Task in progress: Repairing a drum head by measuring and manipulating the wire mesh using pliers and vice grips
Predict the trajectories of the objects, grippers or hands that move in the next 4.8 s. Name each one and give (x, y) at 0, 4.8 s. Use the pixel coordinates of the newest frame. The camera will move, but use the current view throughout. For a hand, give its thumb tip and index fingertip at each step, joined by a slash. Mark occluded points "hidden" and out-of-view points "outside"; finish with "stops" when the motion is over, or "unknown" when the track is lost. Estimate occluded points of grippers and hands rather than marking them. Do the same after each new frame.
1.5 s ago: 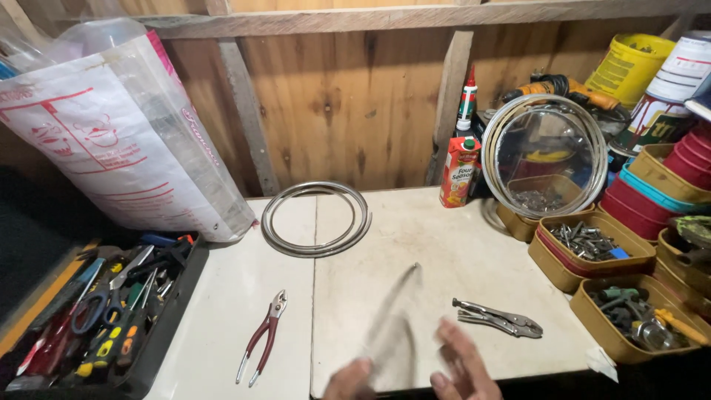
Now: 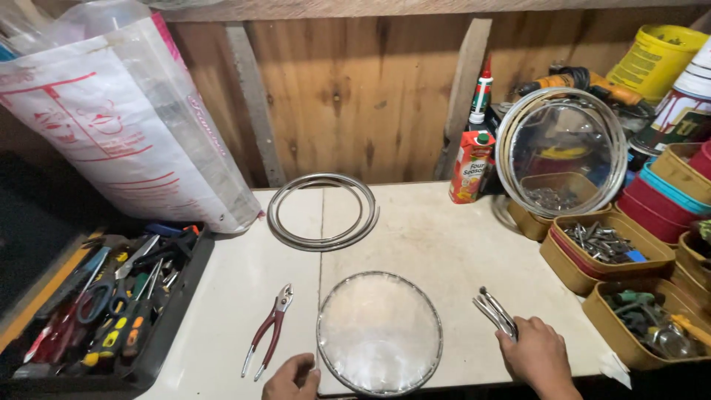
clear drum head with metal rim: (380, 333) (425, 299)
right hand: (499, 333)/(514, 327) (458, 315)/(456, 305)

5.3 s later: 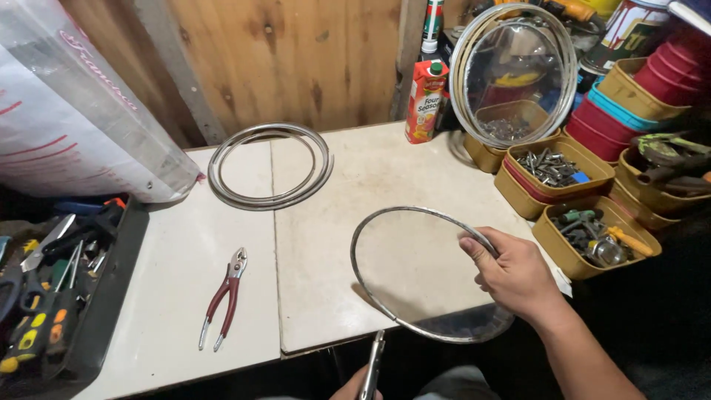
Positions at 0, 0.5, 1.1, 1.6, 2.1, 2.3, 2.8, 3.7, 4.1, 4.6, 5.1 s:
clear drum head with metal rim: (431, 274) (438, 273) (428, 270) (425, 270) (429, 270) (407, 266) (408, 267) (412, 270) (438, 263) stops
silver vice grips: (373, 369) (390, 367) (388, 359) (387, 359) (387, 358) (389, 361) (388, 363) (389, 365) (330, 330) (324, 329) (323, 330)
left hand: outside/(375, 357) outside/(395, 347) (387, 396)/(387, 387) (380, 398)/(387, 390) (379, 397)/(386, 387) outside/(394, 392) outside/(392, 387) outside/(394, 388) (334, 335)/(342, 348) (304, 387)/(317, 361) (323, 392)/(301, 366)
right hand: (463, 240)/(461, 247) (452, 227)/(455, 236) (431, 221)/(436, 226) (425, 222)/(435, 224) (435, 237)/(440, 202) (453, 267)/(446, 248) (450, 256)/(448, 251) (452, 258)/(451, 252) (479, 248)/(478, 246) stops

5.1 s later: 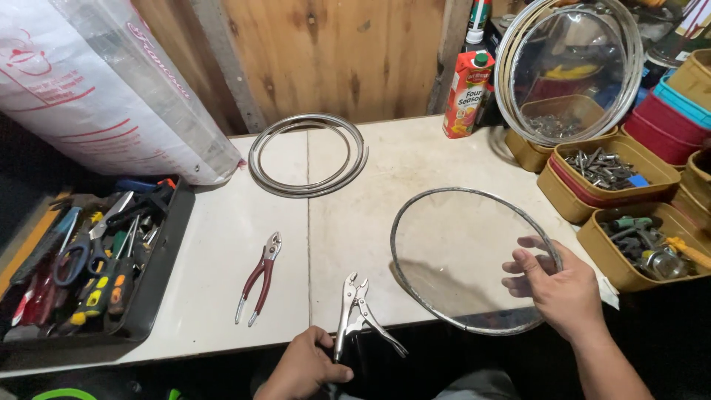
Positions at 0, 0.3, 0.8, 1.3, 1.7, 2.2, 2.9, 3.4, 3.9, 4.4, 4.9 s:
silver vice grips: (353, 318) (356, 315) (389, 342) (424, 355) stops
left hand: (350, 377)/(330, 350) (359, 339)/(350, 367) (401, 380)/(402, 347) (434, 388)/(435, 344) (428, 386)/(434, 362) (423, 391)/(426, 381) (428, 393)/(424, 382) (423, 393)/(428, 383) (424, 393)/(425, 381) (423, 396)/(424, 384) (423, 394)/(420, 379)

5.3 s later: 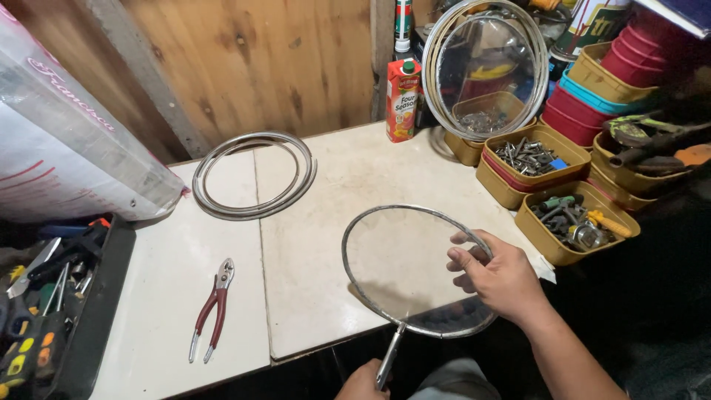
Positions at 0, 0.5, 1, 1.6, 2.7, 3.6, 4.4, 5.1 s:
clear drum head with metal rim: (420, 271) (421, 273) (409, 265) (431, 251) (428, 252) (431, 255) stops
silver vice grips: (390, 357) (388, 356) (394, 356) (330, 334) (372, 332) (403, 349) (387, 354) (400, 351)
left hand: (388, 392)/(387, 377) (385, 393)/(385, 374) (400, 395)/(401, 382) (344, 385)/(335, 357) (379, 375)/(386, 348) (400, 388)/(409, 327) (402, 377)/(406, 364) (405, 392)/(410, 363)
right hand: (453, 250)/(450, 246) (454, 251)/(450, 246) (451, 264)/(448, 257) (470, 248)/(469, 245) (469, 252)/(467, 247) (474, 249)/(471, 247) stops

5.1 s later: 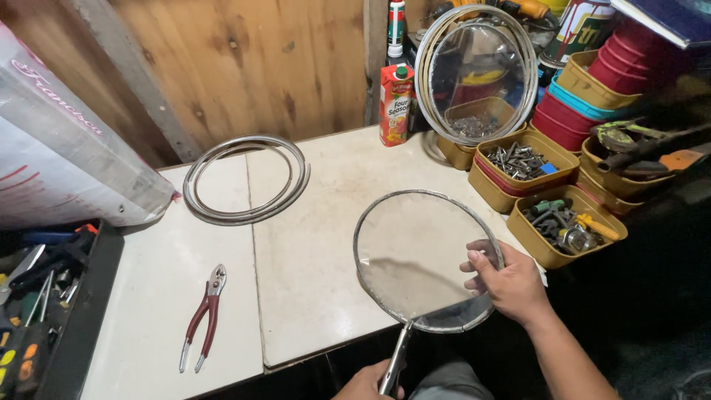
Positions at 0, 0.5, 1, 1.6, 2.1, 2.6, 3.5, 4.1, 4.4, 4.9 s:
clear drum head with metal rim: (429, 261) (428, 263) (330, 256) (299, 249) (318, 244) (313, 248) (311, 249) (306, 255) (311, 251) (311, 251)
silver vice grips: (397, 358) (402, 359) (326, 356) (294, 350) (302, 348) (299, 352) (296, 352) (291, 353) (285, 353) (283, 351)
left hand: (403, 399)/(407, 369) (403, 398)/(406, 385) (327, 397)/(332, 382) (296, 389)/(302, 370) (302, 388)/(307, 370) (298, 396)/(302, 375) (297, 389)/(298, 373) (288, 391)/(294, 375) (279, 398)/(288, 376) (272, 399)/(285, 379)
right hand: (471, 254)/(469, 251) (473, 254)/(471, 253) (381, 231)/(378, 248) (345, 262)/(341, 262) (358, 245)/(356, 257) (351, 249)/(350, 260) (349, 251)/(347, 262) (345, 255)/(345, 264) (350, 251)/(350, 262) (348, 248)/(349, 260)

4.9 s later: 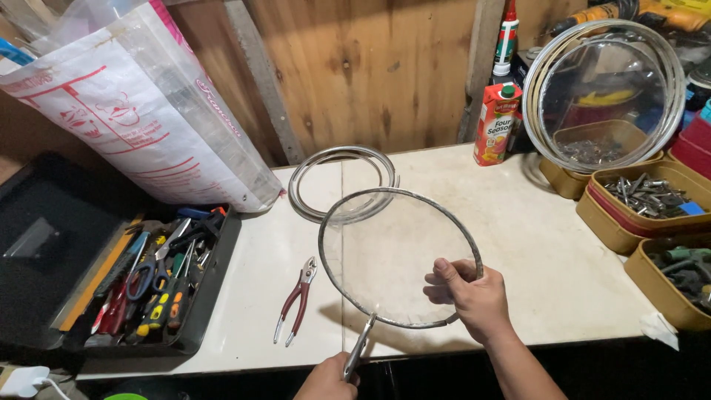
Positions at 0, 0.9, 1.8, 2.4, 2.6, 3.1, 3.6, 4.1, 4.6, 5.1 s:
silver vice grips: (359, 348) (356, 346) (349, 343) (355, 349) (380, 358) (376, 357) (373, 355) stops
left hand: (345, 391)/(358, 375) (342, 385)/(348, 373) (330, 385)/(342, 365) (347, 387)/(355, 370) (381, 392)/(386, 383) (374, 391)/(378, 380) (366, 396)/(377, 372) (368, 388)/(373, 377) (372, 385)/(368, 376) (359, 385)/(370, 375)
right hand: (437, 261)/(435, 273) (434, 264)/(433, 277) (438, 263)/(437, 278) (450, 265)/(447, 255) (442, 270)/(435, 270) (448, 268)/(440, 276) (452, 267)/(445, 274) (447, 269)/(439, 278) stops

